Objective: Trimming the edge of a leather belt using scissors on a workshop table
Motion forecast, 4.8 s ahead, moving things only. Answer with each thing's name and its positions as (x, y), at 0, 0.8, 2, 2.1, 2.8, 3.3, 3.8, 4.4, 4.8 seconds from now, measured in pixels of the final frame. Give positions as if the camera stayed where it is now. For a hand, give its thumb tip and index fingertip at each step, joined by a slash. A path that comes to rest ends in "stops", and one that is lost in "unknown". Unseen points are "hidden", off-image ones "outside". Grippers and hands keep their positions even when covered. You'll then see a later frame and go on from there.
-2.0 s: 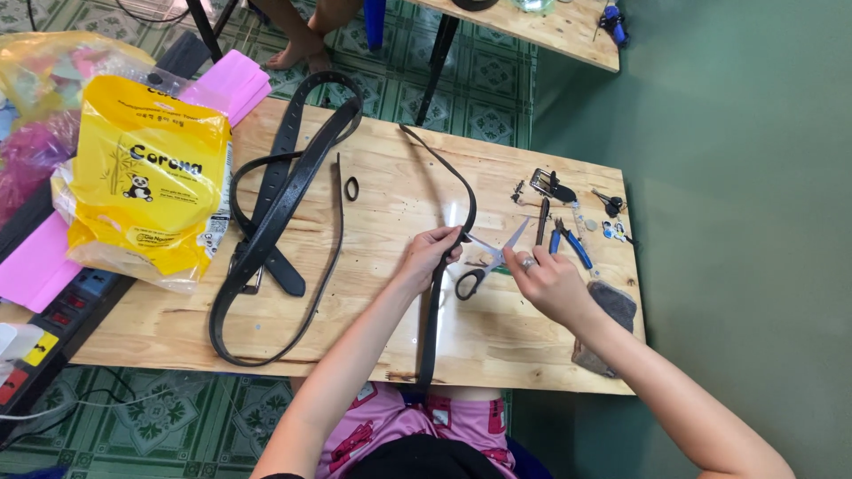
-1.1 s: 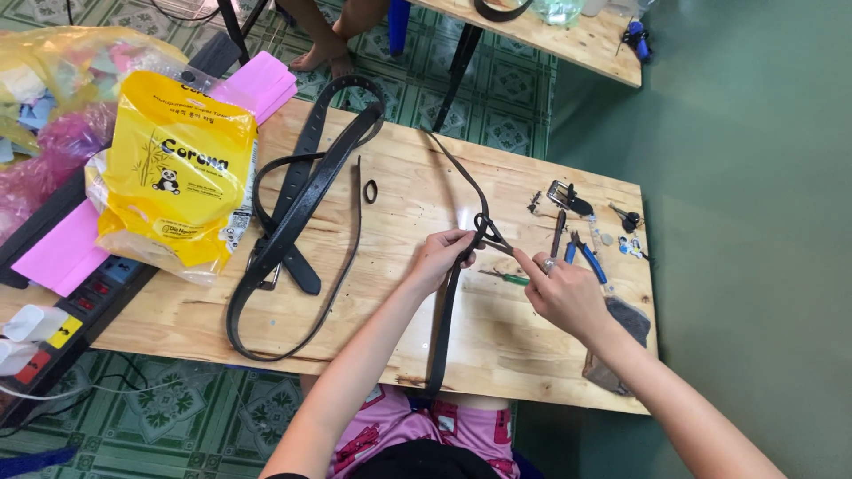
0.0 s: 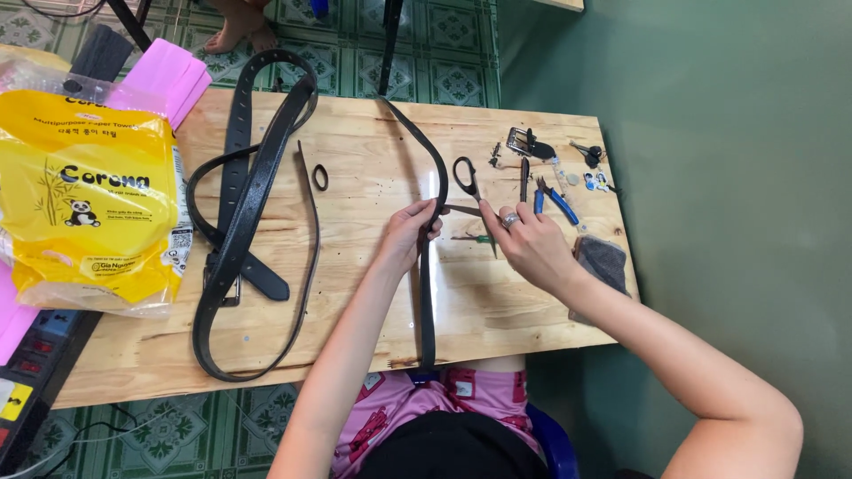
black leather belt strap without buckle: (430, 224) (431, 225) (423, 225) (424, 225) (434, 228) (439, 224) (444, 232) stops
black-handled scissors: (485, 214) (477, 234) (475, 211) (477, 212) (490, 224) (490, 213) (500, 220) (499, 221) (505, 234)
left hand: (438, 201)/(443, 200) (439, 202)/(443, 202) (431, 195)/(437, 199) (433, 196)/(439, 199) (447, 202)/(449, 204) (447, 200)/(450, 203) (456, 210)/(457, 209) stops
right hand: (499, 223)/(485, 207) (481, 236)/(478, 245) (495, 209)/(484, 209) (499, 209)/(486, 209) (493, 227)/(502, 249) (520, 244)/(497, 219) (513, 223)/(505, 221) (509, 227)/(506, 220) (503, 240)/(509, 235)

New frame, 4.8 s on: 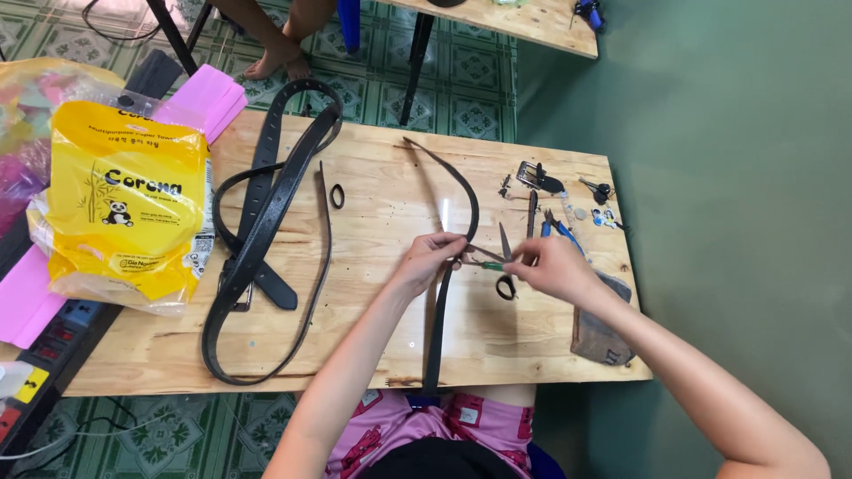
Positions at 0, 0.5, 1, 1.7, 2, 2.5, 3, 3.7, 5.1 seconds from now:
black-handled scissors: (509, 262) (504, 249) (505, 262) (501, 252) (506, 250) (512, 256) (523, 268) (512, 271) (514, 287)
left hand: (466, 241)/(468, 239) (460, 236)/(464, 237) (465, 242)/(464, 238) (463, 236)/(465, 237) (464, 239)/(466, 239) (469, 246)/(469, 243) (479, 253)/(479, 246) (470, 248)/(471, 241) (478, 252)/(484, 245)
right hand: (507, 268)/(513, 263) (519, 253)/(510, 247) (502, 261)/(516, 287) (519, 261)/(501, 249) (521, 259)/(506, 249) (522, 259)/(517, 251) (524, 270)/(531, 271) (514, 265)/(515, 272) (519, 290)/(507, 300)

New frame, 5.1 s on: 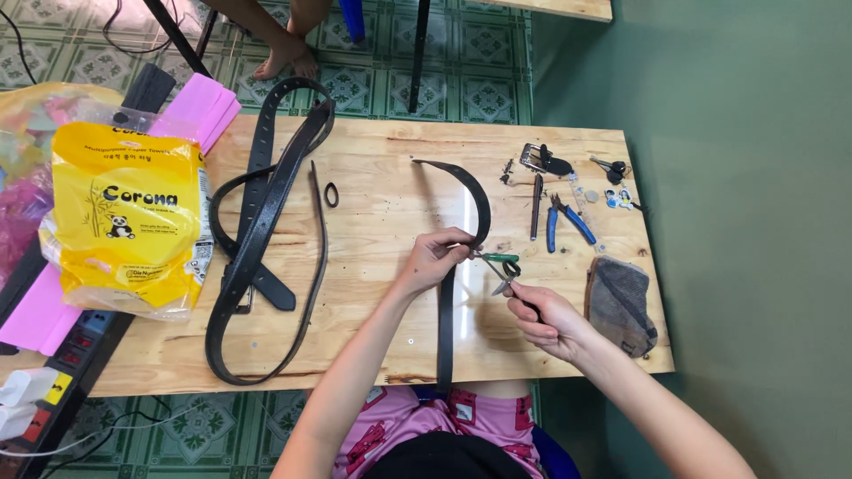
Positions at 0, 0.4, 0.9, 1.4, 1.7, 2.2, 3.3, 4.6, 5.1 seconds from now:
black leather belt strap without buckle: (455, 263) (454, 263) (453, 259) (444, 248) (446, 245) (435, 241) (435, 241) (440, 239) (446, 243)
black-handled scissors: (507, 281) (483, 286) (505, 277) (481, 265) (486, 262) (519, 222) (491, 212) stops
blue-handled cutting pliers: (562, 217) (562, 217) (562, 217) (562, 217) (562, 217) (562, 217) (562, 217) (552, 224) (522, 235)
left hand: (469, 245)/(476, 237) (464, 244)/(471, 229) (471, 242)/(471, 232) (450, 228)/(453, 233) (451, 228)/(454, 230) (435, 215)/(444, 218) (444, 222)/(441, 221) (438, 222)/(444, 224) (448, 224)/(453, 228)
right hand: (513, 284)/(500, 294) (495, 300)/(484, 301) (507, 289)/(500, 297) (492, 273)/(486, 262) (493, 266)/(490, 258) (512, 233)/(516, 230) (500, 226)/(505, 232) (533, 230)/(571, 212) (499, 229)/(525, 224)

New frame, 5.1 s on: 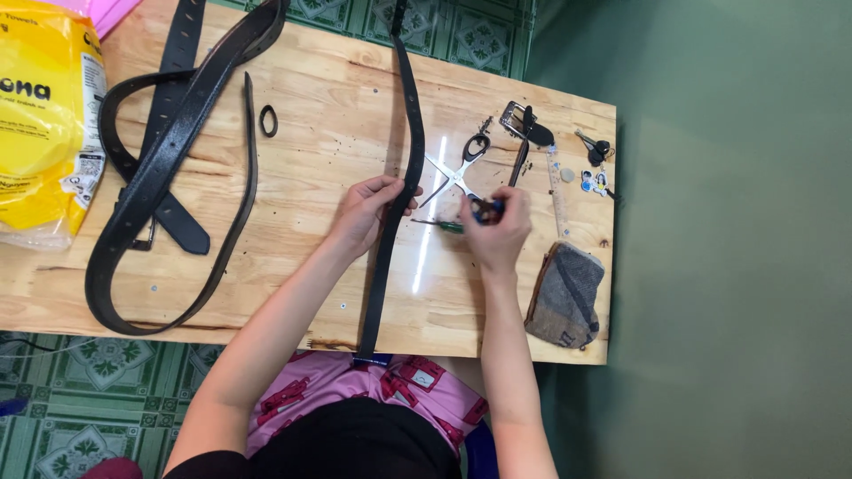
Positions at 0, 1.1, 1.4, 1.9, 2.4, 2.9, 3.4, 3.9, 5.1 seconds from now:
black leather belt strap without buckle: (399, 204) (409, 210) (409, 211) (407, 211) (409, 213) (410, 209) (411, 210) (416, 207) (418, 225)
blue-handled cutting pliers: (486, 208) (439, 216) (439, 218) (443, 217) (440, 220) (441, 216) (440, 217) (459, 210) (459, 224)
left hand: (404, 181)/(410, 187) (420, 192)/(422, 195) (420, 195)/(421, 197) (418, 195)/(422, 196) (421, 194)/(425, 195) (418, 195)/(421, 196) (421, 194)/(422, 194) (420, 192)/(424, 195) (410, 199)/(429, 207)
right hand: (462, 196)/(491, 195) (433, 212)/(432, 190) (432, 212)/(431, 191) (435, 211)/(438, 194) (434, 216)/(431, 196) (436, 216)/(430, 199) (436, 216)/(431, 199) (450, 203)/(454, 186) (445, 218)/(454, 189)

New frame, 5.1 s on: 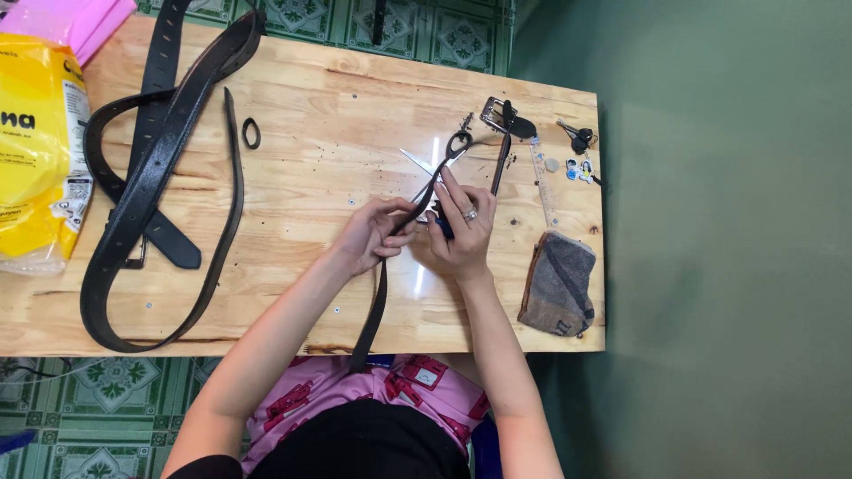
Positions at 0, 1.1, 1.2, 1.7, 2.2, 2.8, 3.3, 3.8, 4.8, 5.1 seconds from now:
black leather belt strap without buckle: (403, 224) (352, 202) (351, 203) (343, 209) (338, 220) (360, 216) (362, 202) (363, 205) stops
black-handled scissors: (443, 165) (443, 165) (443, 165) (443, 165) (443, 165) (443, 165) (437, 177) (458, 165) (477, 165) (492, 170)
blue-handled cutting pliers: (441, 220) (516, 198) (516, 198) (519, 211) stops
left hand: (395, 199)/(415, 206) (343, 161)/(349, 156) (340, 161)/(347, 157) (337, 162)/(344, 151) (330, 166)/(337, 156) (354, 171)/(356, 161) (367, 181)/(363, 169) (363, 177)/(366, 170) (369, 176)/(373, 178) (368, 173)/(373, 177)
right hand: (427, 214)/(434, 185) (505, 198)/(522, 187) (504, 198)/(521, 188) (447, 200)/(446, 203) (320, 373)/(327, 348) (370, 313)/(377, 300) (444, 194)/(455, 188) (464, 179)/(465, 174) (479, 178)/(485, 156) (494, 176)/(496, 151)

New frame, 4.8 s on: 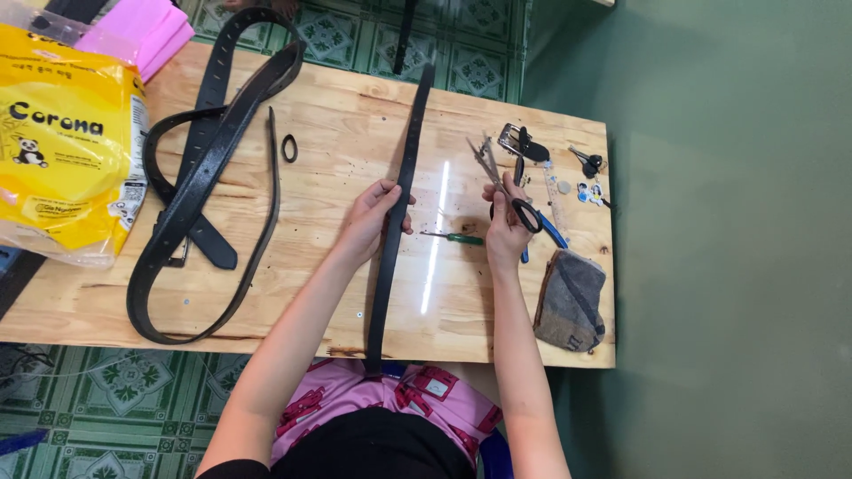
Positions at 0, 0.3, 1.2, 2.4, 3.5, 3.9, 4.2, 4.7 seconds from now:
black-handled scissors: (498, 182) (512, 187) (484, 207) (451, 215) (447, 215) (451, 212) (475, 202) (450, 213)
right hand: (501, 193)/(507, 173) (515, 191)/(518, 169) (476, 199)/(474, 187) (441, 221)/(442, 206) (439, 217)/(441, 206) (442, 213)/(444, 203) (463, 206)/(470, 195) (439, 215)/(443, 205)

